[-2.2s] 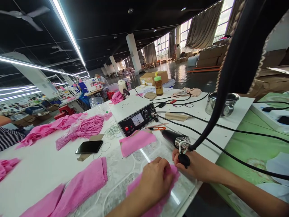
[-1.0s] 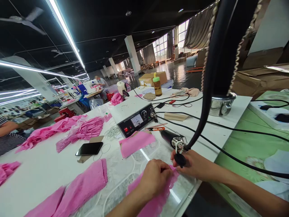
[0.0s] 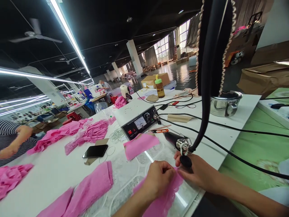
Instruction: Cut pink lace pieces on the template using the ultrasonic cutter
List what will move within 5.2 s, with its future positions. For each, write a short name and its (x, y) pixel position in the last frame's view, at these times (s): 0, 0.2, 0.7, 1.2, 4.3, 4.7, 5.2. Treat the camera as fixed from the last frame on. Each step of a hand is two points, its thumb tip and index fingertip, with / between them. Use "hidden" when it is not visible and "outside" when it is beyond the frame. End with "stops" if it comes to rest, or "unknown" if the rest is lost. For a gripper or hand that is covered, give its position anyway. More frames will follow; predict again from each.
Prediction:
pink lace piece: (160, 194) (163, 192) (150, 203) outside (146, 203) stops
clear plastic cutting template: (129, 187) (129, 187) (129, 187) (129, 187) outside outside outside
left hand: (172, 173)/(174, 178) (167, 168)/(166, 173) (122, 180)/(120, 188) outside unknown
right hand: (179, 169)/(180, 170) (181, 168)/(179, 168) (153, 179)/(147, 169) (104, 209)/(113, 204) (179, 183)/(178, 184) (153, 211)/(153, 216) outside

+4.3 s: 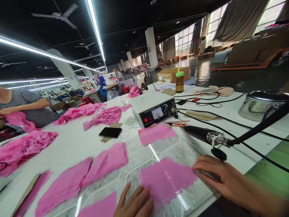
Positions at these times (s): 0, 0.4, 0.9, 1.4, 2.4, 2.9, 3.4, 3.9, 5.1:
clear plastic cutting template: (131, 187) (133, 203) (135, 202) (135, 202) (135, 202) (132, 195) (131, 189) (132, 191) (132, 187)
right hand: (198, 173)/(195, 174) (169, 190)/(168, 194) (155, 202)/(158, 213) (155, 202)/(159, 211) (155, 206)/(155, 214) (192, 171)/(186, 178) (192, 168)/(191, 169) (185, 167)/(183, 168) (203, 169)/(192, 173)

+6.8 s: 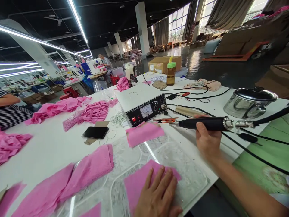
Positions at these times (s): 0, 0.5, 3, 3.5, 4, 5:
black handheld ultrasonic cutter: (205, 124) (217, 145) (164, 178) (162, 191) (160, 204) (147, 212)
left hand: (183, 210)/(176, 179) (187, 216)/(179, 182) (154, 196)/(156, 191) outside outside outside
right hand: (198, 123)/(202, 117) (234, 135)/(213, 138) (164, 161)/(161, 150) unknown

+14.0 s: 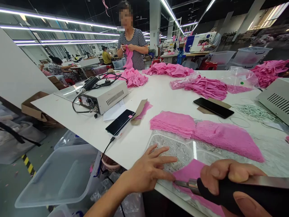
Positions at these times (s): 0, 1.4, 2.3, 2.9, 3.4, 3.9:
black handheld ultrasonic cutter: (242, 196) outside outside outside (285, 164) (277, 169)
left hand: (160, 169)/(173, 181) (161, 169)/(178, 173) (193, 191)/(195, 181) (182, 199)/(182, 178) (179, 201)/(180, 181) (176, 203)/(181, 184)
right hand: (239, 187)/(238, 182) (283, 150)/(284, 150) (256, 142)/(260, 144) (250, 149)/(256, 146) (233, 154)/(242, 151) (228, 157)/(238, 156)

